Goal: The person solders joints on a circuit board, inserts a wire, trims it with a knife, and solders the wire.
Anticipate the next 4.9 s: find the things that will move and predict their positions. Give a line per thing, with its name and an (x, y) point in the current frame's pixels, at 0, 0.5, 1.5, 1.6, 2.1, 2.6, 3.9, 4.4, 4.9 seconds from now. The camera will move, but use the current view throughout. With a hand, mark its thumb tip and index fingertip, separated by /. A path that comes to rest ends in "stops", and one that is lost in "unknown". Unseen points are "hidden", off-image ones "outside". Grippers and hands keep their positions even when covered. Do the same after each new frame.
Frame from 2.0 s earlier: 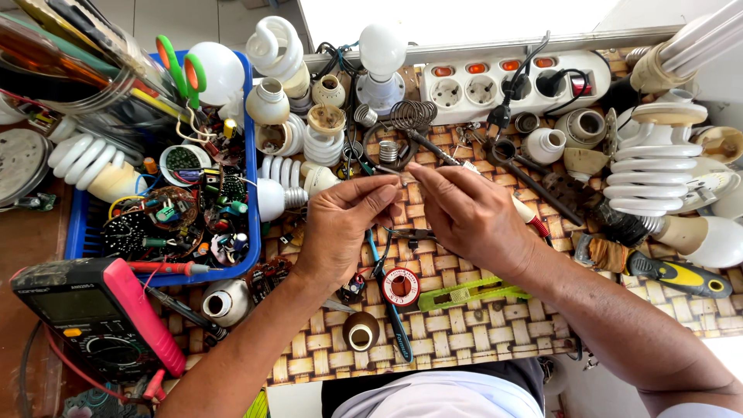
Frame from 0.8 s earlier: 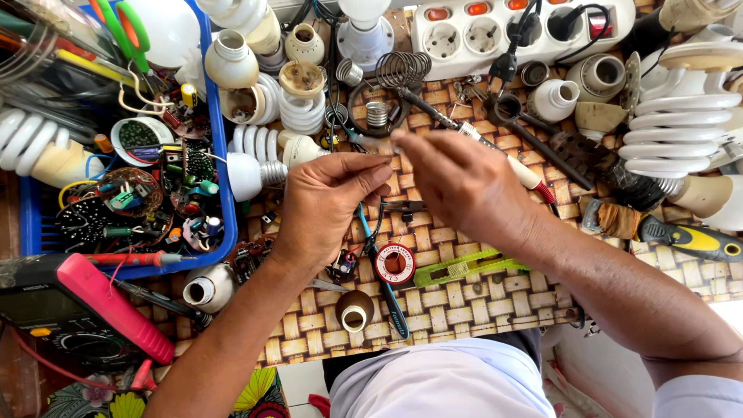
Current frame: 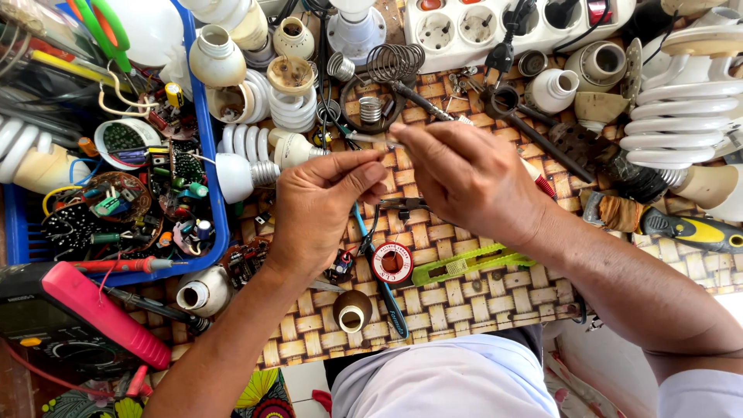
knife with wooden handle: (381, 140) (376, 147) (375, 152) (380, 134) (376, 158) (380, 155) (460, 238) stops
short thin wire: hidden hidden hidden hidden hidden hidden (376, 157) (387, 173) (398, 147)
left hand: (379, 165)/(380, 154) (374, 161)/(377, 154) (372, 159)/(374, 154) (375, 163)/(376, 154) (373, 160)/(377, 146) (370, 160)/(374, 144) (374, 160)/(366, 152) (384, 171)/(380, 169) (391, 188)/(363, 159)
right hand: (416, 145)/(396, 133) (410, 153)/(391, 140) (402, 159)/(390, 143) (415, 144)/(398, 129) (406, 160)/(386, 144) (409, 155)/(391, 145) (412, 173)/(408, 160) (392, 184)/(393, 174) (417, 142)/(404, 140)

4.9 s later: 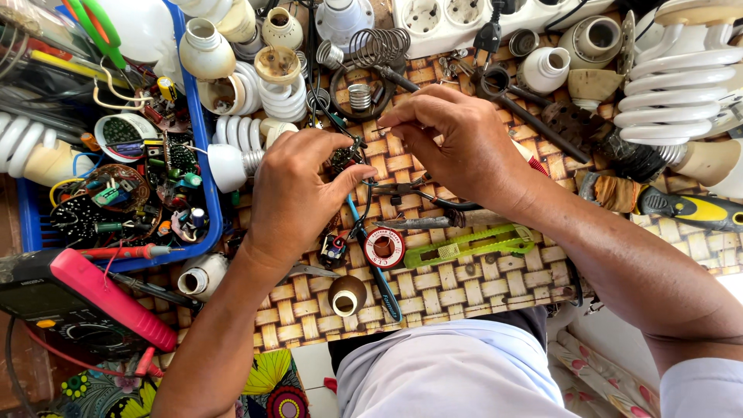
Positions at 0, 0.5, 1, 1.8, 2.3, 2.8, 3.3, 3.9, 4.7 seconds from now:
small round circuit board: (345, 158) (360, 140) (358, 133) (358, 136) (359, 136) (360, 136) (360, 137) stops
left hand: (377, 172)/(348, 144) (344, 141)/(348, 123) (337, 136)/(345, 119) (335, 133)/(342, 121) (339, 136)/(345, 122) (341, 136)/(347, 123) (343, 137)/(345, 123) stops
right hand: (399, 124)/(386, 123) (393, 124)/(388, 113) (384, 145)/(389, 133) stops

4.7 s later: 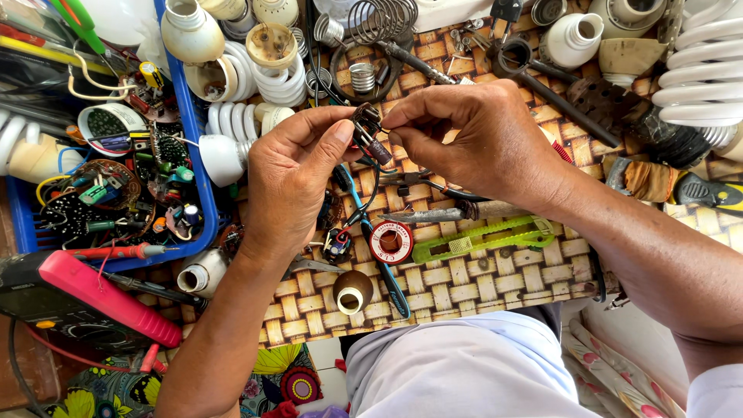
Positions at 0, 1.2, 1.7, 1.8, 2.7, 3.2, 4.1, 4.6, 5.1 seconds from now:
small round circuit board: (368, 125) (369, 131) (376, 133) (374, 132) (368, 136) (366, 142) (359, 141) (356, 144) (352, 140)
left hand: (347, 127)/(350, 112) (351, 133)/(356, 116) (366, 146)/(363, 120) (362, 143)/(362, 117) (369, 152)/(364, 124) (378, 158)/(366, 122) (378, 153)/(366, 116) (376, 155)/(360, 120) (371, 149)/(357, 120)
right hand: (391, 132)/(386, 124) (394, 137)/(386, 131) (396, 134)/(392, 113) (397, 131)/(393, 111) (398, 126)/(391, 114) (389, 135)/(383, 119) (391, 133)/(376, 123) (394, 125)/(372, 122) (398, 119)/(377, 121)

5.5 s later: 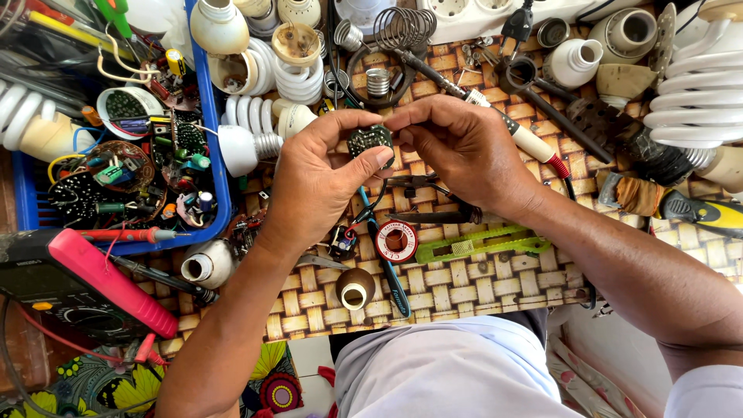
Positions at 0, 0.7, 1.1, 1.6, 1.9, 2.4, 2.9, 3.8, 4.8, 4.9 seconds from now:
small round circuit board: (370, 143) (352, 162) (354, 157) (350, 137) (354, 133) (360, 136) (359, 130) (365, 132) (363, 138) (364, 139)
red and white solder spool: (396, 242) (396, 242) (394, 234) (385, 210) (392, 197) (392, 197) (392, 197) (393, 205) stops
left hand: (388, 153)/(381, 122) (368, 173)/(363, 145) (374, 169)/(370, 146) (369, 144)/(358, 120) (373, 140)/(362, 107) (372, 151)/(369, 106) (362, 142)/(358, 97) (368, 144)/(361, 102) (362, 149)/(366, 111) (362, 149)/(368, 110)
right hand: (405, 132)/(389, 125) (408, 229)/(386, 228) (405, 213)/(392, 215) (384, 193)/(376, 173) (398, 154)/(394, 127) (394, 140)/(390, 135) (392, 150)/(384, 137) (388, 159)/(392, 148) stops

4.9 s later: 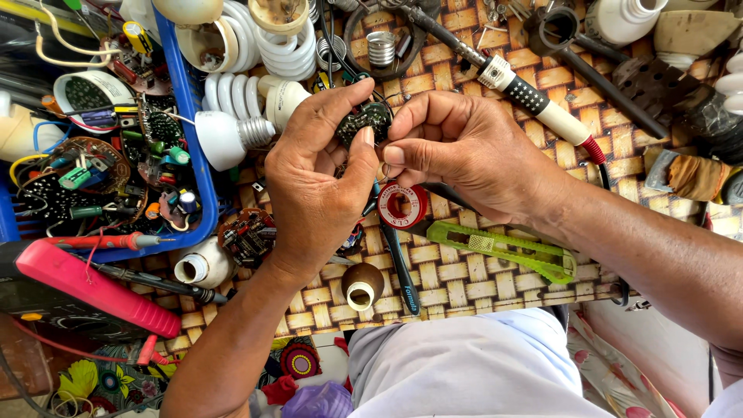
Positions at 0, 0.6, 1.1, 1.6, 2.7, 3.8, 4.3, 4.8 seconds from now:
small round circuit board: (363, 123) (349, 124) (332, 115) (317, 111) (300, 102) stops
soldering iron: (502, 77) (502, 77) (494, 72) (474, 71) (476, 86) (471, 88) stops
red and white solder spool: (402, 204) (396, 186) stops
left hand: (362, 135)/(367, 88) (349, 130)/(360, 88) (335, 117)/(343, 80) (317, 116)/(327, 74) (298, 108)/(306, 63) stops
right hand: (393, 152)/(393, 133) (403, 146)/(402, 130) (496, 93)/(528, 69) (478, 93)/(506, 60) (468, 104)/(504, 71) (464, 104)/(498, 78) (463, 109)/(495, 77) (462, 108)/(491, 79)

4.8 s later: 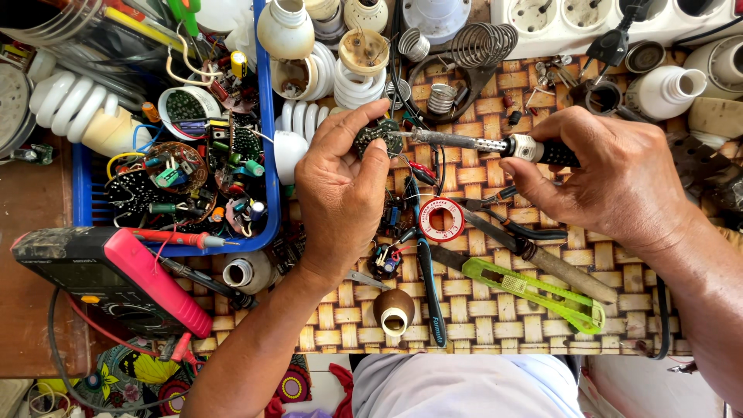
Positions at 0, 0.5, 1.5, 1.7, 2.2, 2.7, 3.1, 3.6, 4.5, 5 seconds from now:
left hand: (376, 143)/(385, 105) (376, 143)/(385, 105) (378, 145)/(392, 109) (377, 147)/(394, 111) (379, 147)/(398, 110) (379, 149)/(399, 112) (379, 150)/(398, 113) (378, 149)/(397, 113) (381, 150)/(398, 112) (381, 149)/(396, 104)
right hand: (513, 159)/(542, 137) (513, 161)/(539, 137) (507, 165)/(547, 141) (508, 161)/(548, 142) (512, 162)/(554, 138) (516, 159)/(558, 138) (516, 158)/(558, 137) (519, 156)/(560, 136) (512, 159)/(557, 137) (510, 152)/(565, 139)

